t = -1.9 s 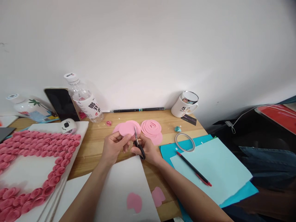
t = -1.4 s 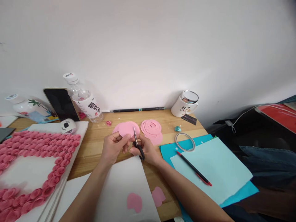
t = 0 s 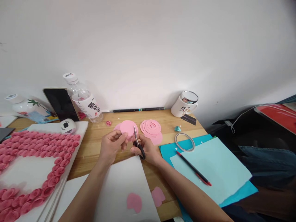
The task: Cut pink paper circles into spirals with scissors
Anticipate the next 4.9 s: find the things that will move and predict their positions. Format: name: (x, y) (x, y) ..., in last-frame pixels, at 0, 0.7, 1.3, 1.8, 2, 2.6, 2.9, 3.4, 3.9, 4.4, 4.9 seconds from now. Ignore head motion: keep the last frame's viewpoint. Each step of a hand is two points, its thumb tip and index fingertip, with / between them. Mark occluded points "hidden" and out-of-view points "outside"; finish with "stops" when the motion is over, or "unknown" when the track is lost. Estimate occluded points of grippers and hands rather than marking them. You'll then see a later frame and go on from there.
left hand: (128, 134)/(125, 141) (133, 138)/(128, 146) (131, 136)/(129, 143) (131, 135)/(128, 144) (132, 137)/(128, 145) (130, 135)/(127, 144) (129, 135)/(126, 142) (130, 135)/(129, 143) (133, 137)/(128, 146) (131, 136)/(130, 142) (130, 136)/(128, 143)

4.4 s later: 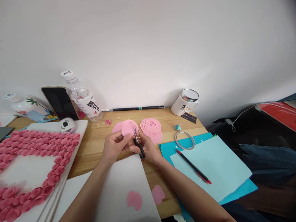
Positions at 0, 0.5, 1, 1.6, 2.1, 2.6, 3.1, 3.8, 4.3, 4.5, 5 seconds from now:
left hand: (131, 135)/(130, 141) (130, 135)/(128, 142) (129, 133)/(126, 142) (130, 133)/(130, 143) (133, 136)/(129, 148) (131, 135)/(129, 144) stops

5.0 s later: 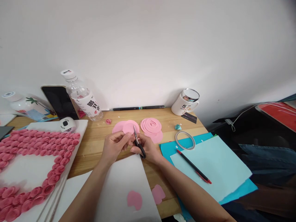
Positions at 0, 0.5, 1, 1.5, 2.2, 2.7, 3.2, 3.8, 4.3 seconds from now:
left hand: (131, 134)/(129, 144) (131, 134)/(130, 143) (133, 136)/(127, 149) (132, 135)/(128, 147) (128, 133)/(126, 143) (131, 135)/(127, 145) (131, 135)/(129, 142) (128, 133)/(127, 138) (131, 134)/(129, 139)

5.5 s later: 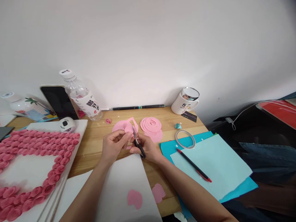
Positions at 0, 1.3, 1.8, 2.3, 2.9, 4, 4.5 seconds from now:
black-handled scissors: (137, 143) (137, 144) (138, 144) (137, 144) (137, 144) (140, 139) (144, 137)
pink paper circle: (130, 129) (131, 132) (131, 131) (131, 132) (132, 133) (130, 136) (131, 138)
small pink paper disc: hidden hidden hidden hidden hidden (126, 134) (138, 181)
left hand: (130, 134)/(127, 141) (132, 135)/(131, 141) (130, 134)/(129, 138) (128, 133)/(128, 135) (131, 134)/(131, 138) (127, 133)/(124, 141) (134, 141)/(128, 148)
right hand: (130, 154)/(133, 144) (130, 157)/(130, 143) (131, 157)/(131, 145) (130, 158)/(133, 146) (130, 157)/(132, 145) (132, 147)/(136, 141) (147, 139)/(142, 133)

